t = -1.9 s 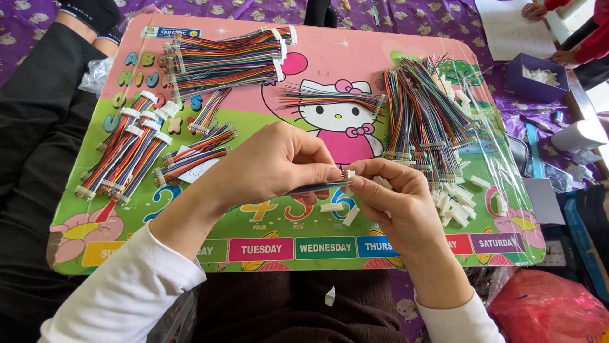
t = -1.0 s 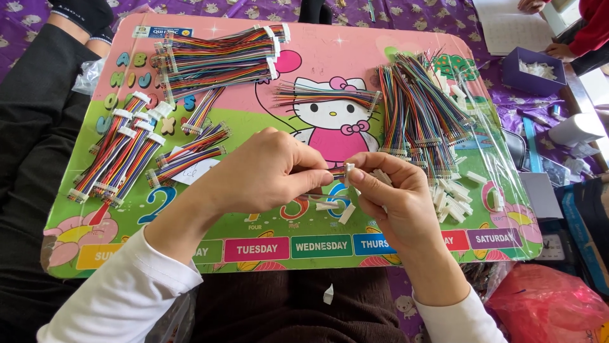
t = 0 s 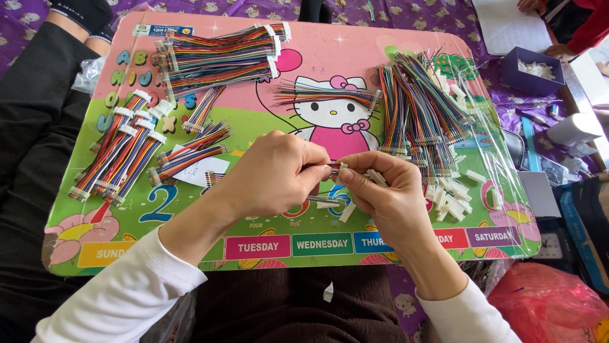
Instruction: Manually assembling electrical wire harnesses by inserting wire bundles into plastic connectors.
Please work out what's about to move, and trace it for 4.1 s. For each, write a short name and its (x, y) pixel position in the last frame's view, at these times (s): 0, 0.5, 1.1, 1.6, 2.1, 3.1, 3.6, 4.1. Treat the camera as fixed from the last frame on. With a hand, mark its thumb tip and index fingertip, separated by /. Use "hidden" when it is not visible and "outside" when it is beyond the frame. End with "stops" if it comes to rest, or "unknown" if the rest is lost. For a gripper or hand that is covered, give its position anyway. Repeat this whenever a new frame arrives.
multicolored wire harness with white connector: (322, 181) (317, 175) (320, 175) (312, 188) (322, 173) (344, 124) (379, 107) (370, 117)
left hand: (325, 167)/(309, 193) (326, 165)/(326, 181) (331, 157)/(323, 176) (315, 183)/(323, 191) (329, 166)/(334, 170) (339, 145)/(340, 141) (333, 170)/(334, 173) (330, 183)/(329, 184)
right hand: (342, 170)/(341, 166) (349, 171)/(344, 163) (352, 166)/(346, 161) (382, 148)/(374, 140) (346, 181)/(340, 172) (323, 191)/(327, 199) (352, 168)/(351, 168) (397, 147)/(386, 143)

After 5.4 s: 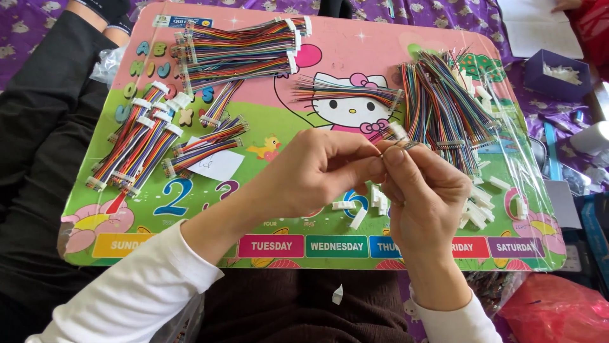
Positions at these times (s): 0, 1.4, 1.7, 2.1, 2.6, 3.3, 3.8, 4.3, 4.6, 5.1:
multicolored wire harness with white connector: (381, 143) (363, 157) (364, 157) (364, 157) (363, 166) (363, 161) (360, 156) (323, 149) (340, 156) (339, 166)
left hand: (375, 174)/(387, 174) (362, 178)/(366, 178) (360, 178)/(369, 175) (360, 179)/(363, 183) (357, 181)/(362, 186) (356, 170)/(365, 170) (360, 164)/(363, 165) (350, 155)/(360, 155) (345, 186)/(337, 194) (345, 181)/(330, 194)
right hand: (399, 155)/(390, 160) (405, 151)/(388, 152) (403, 154)/(392, 156) (400, 156)/(386, 154) (390, 155)/(374, 153) (390, 151)/(368, 149) (384, 151)/(369, 149) (376, 152)/(365, 149) (376, 160)/(370, 151) (379, 170)/(370, 163)

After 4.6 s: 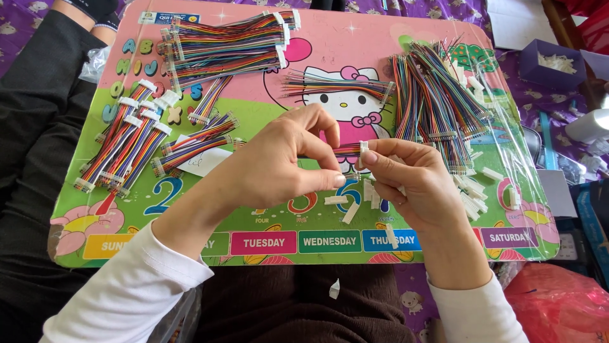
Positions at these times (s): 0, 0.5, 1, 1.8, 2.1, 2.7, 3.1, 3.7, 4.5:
multicolored wire harness with white connector: (335, 152) (334, 162) (328, 159) (335, 140) (333, 133) (339, 138) (340, 143) (296, 148) (345, 118)
left hand: (340, 182)/(331, 191) (340, 178)/(325, 190) (338, 170)/(324, 183) (345, 150)/(337, 158) (349, 147)/(339, 158) (357, 150)/(348, 160) (346, 152)/(341, 159) (350, 150)/(344, 161) (328, 134)/(338, 118)
right hand: (372, 156)/(365, 147) (374, 166)/(365, 159) (370, 164)/(364, 158) (386, 153)/(379, 141) (383, 149)/(377, 137) (382, 150)/(375, 137) (379, 156)/(372, 144) (378, 153)/(370, 141) (412, 138)/(399, 126)

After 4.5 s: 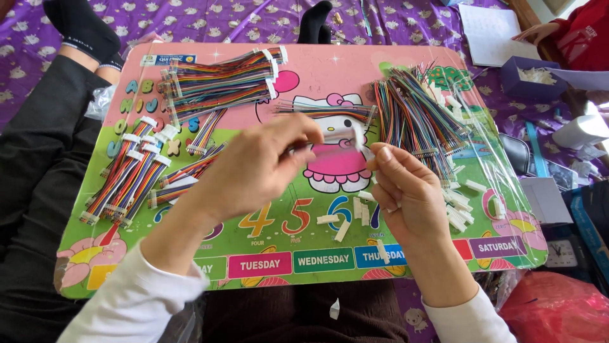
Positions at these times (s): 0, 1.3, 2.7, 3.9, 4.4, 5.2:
multicolored wire harness with white connector: (319, 145) (239, 98) stops
multicolored wire bundle: (325, 111) (333, 141) (335, 107) (326, 220) (316, 214) (312, 226)
left hand: (311, 157)/(318, 143) (324, 113)/(334, 126) (353, 168)/(363, 156) (364, 192)/(374, 196) (354, 186)/(365, 186) (352, 196)/(358, 202)
right hand: (389, 155)/(378, 145) (347, 171)/(355, 150) (349, 181)/(341, 180) (377, 165)/(359, 167) (369, 170)/(361, 165) (358, 173)/(346, 167)

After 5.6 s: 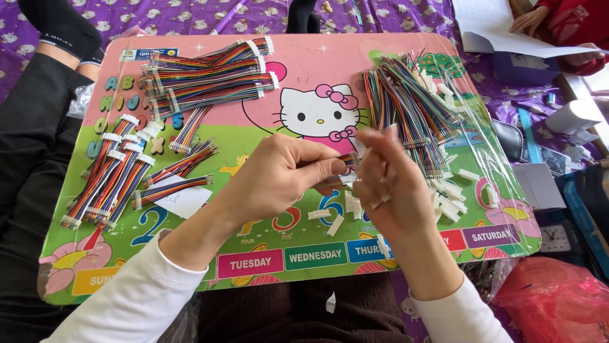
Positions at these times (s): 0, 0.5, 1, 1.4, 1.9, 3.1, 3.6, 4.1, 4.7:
multicolored wire bundle: (333, 164) (321, 178) (318, 183) (318, 176) (286, 197) (271, 198) (272, 200) (270, 200) (279, 202)
white plastic connector: hidden (379, 174) (376, 188) (372, 193) (346, 178) stops
left hand: (343, 169)/(351, 170) (334, 175)/(342, 179) (335, 180)/(347, 180) (335, 171)/(346, 164) (322, 193)/(328, 198) (319, 191)/(323, 200) (320, 194)/(321, 203) stops
right hand: (398, 130)/(362, 134) (371, 160)/(358, 146) (362, 163)/(347, 139) (357, 167)/(347, 156) (359, 178)/(347, 165) (357, 180)/(344, 167) stops

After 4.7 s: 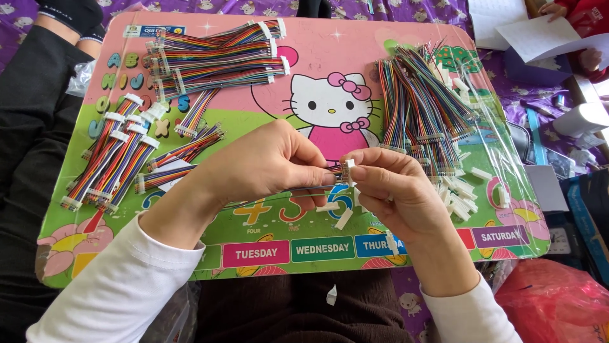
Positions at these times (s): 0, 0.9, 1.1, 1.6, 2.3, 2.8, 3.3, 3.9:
multicolored wire bundle: (285, 191) (311, 185) (311, 185) (312, 184) (316, 180) (335, 157) (344, 155) (346, 155)
white plastic connector: (350, 171) (353, 161) (354, 162) (355, 160) (362, 159) (378, 152) hidden hidden
left hand: (333, 184)/(330, 196) (333, 179)/(329, 193) (336, 180)/(329, 193) (336, 176)/(334, 190) (338, 174)/(334, 188) (340, 164)/(322, 183) (339, 158)/(333, 169) (346, 164)/(336, 182)
right hand: (361, 173)/(351, 162) (357, 173)/(343, 147) (356, 176)/(346, 149) (355, 176)/(346, 147) (362, 167)/(353, 143) (369, 158)/(365, 141) (370, 156)/(369, 133) (372, 158)/(374, 135)

